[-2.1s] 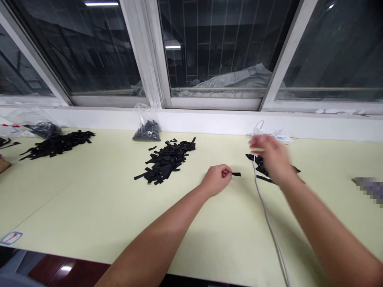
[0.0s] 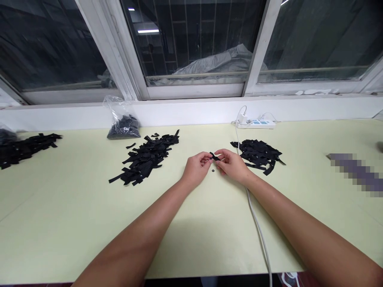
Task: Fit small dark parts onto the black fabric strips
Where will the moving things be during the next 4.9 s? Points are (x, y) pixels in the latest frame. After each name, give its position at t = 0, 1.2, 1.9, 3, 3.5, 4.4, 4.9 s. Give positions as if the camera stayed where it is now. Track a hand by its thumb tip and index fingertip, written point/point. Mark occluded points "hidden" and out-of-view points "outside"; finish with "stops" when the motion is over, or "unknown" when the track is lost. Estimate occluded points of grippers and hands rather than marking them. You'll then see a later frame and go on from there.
right hand: (216, 163)/(214, 156) (216, 153)/(217, 155) (213, 156)/(213, 155) (215, 158)/(212, 158) stops

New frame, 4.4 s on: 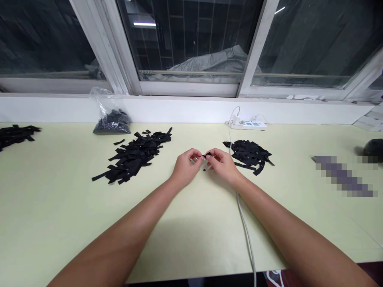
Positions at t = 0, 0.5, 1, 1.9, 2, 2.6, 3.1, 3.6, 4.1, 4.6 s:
black fabric strip: (207, 156) (207, 155) (204, 153) (203, 154) (203, 154) (212, 163) (212, 161) (211, 164) (211, 164) (214, 167)
left hand: (203, 158)/(202, 159) (200, 155)/(202, 157) (199, 155)/(200, 156) (197, 155)/(199, 156) (197, 155)/(199, 156) (205, 162)/(208, 164) (204, 162)/(208, 164) (205, 161)/(208, 163) stops
right hand: (207, 157)/(205, 158) (208, 158)/(206, 157) (210, 163)/(207, 162) (208, 171)/(205, 174) (207, 172)/(204, 175) (209, 158)/(210, 159) (211, 157)/(212, 157) (210, 159)/(210, 159) (211, 160)/(210, 161) (212, 163)/(211, 164)

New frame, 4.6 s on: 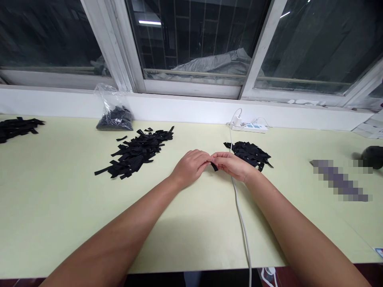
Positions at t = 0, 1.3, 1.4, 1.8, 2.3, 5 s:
black fabric strip: (214, 166) hidden hidden hidden (209, 154) hidden
left hand: (207, 162)/(211, 163) (208, 166)/(215, 165) (207, 165)/(214, 165) (206, 163)/(213, 164) (204, 157)/(204, 157) (168, 151)/(159, 145)
right hand: (212, 162)/(211, 163) (213, 163)/(215, 162) (212, 163)/(215, 163) (212, 162)/(214, 161) (209, 164)/(206, 157) unknown

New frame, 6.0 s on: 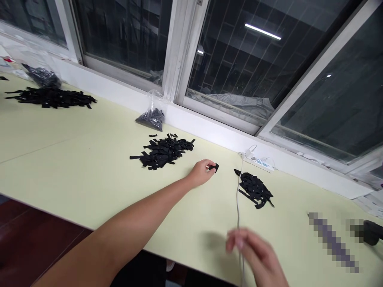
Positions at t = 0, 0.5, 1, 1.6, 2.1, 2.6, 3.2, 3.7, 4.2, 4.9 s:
black fabric strip: (214, 167) (221, 175) (221, 177) (221, 179) (220, 180) (219, 181) (220, 178) (221, 176) (220, 173) (218, 176)
left hand: (215, 169)/(216, 165) (219, 176)/(219, 173) (222, 181)/(220, 175) (220, 180)/(221, 172) (215, 182)/(222, 185) (215, 184)/(219, 185) (215, 181)/(219, 185) (215, 175)/(219, 177) (218, 180)/(217, 186) (219, 178)/(219, 178)

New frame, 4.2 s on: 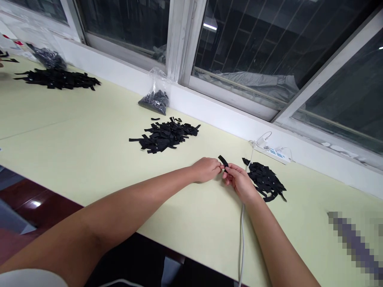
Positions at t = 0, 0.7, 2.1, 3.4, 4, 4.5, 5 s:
left hand: (220, 168)/(220, 175) (222, 166)/(223, 166) (223, 165)/(223, 166) (229, 176)/(227, 162) (225, 165)/(224, 168) stops
right hand: (225, 168)/(222, 169) (222, 166)/(221, 172) (227, 164)/(226, 167) (237, 160)/(235, 162) (234, 161)/(232, 162) (235, 161)/(232, 162) (230, 165)/(228, 162)

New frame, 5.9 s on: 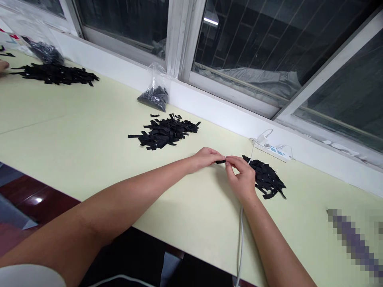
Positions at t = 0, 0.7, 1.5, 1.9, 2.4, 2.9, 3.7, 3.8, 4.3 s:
left hand: (226, 159)/(224, 163) (225, 161)/(225, 163) (217, 155)/(224, 156) (220, 154)/(221, 151) (224, 164)/(229, 160) (224, 167)/(228, 163) (221, 165)/(228, 162) stops

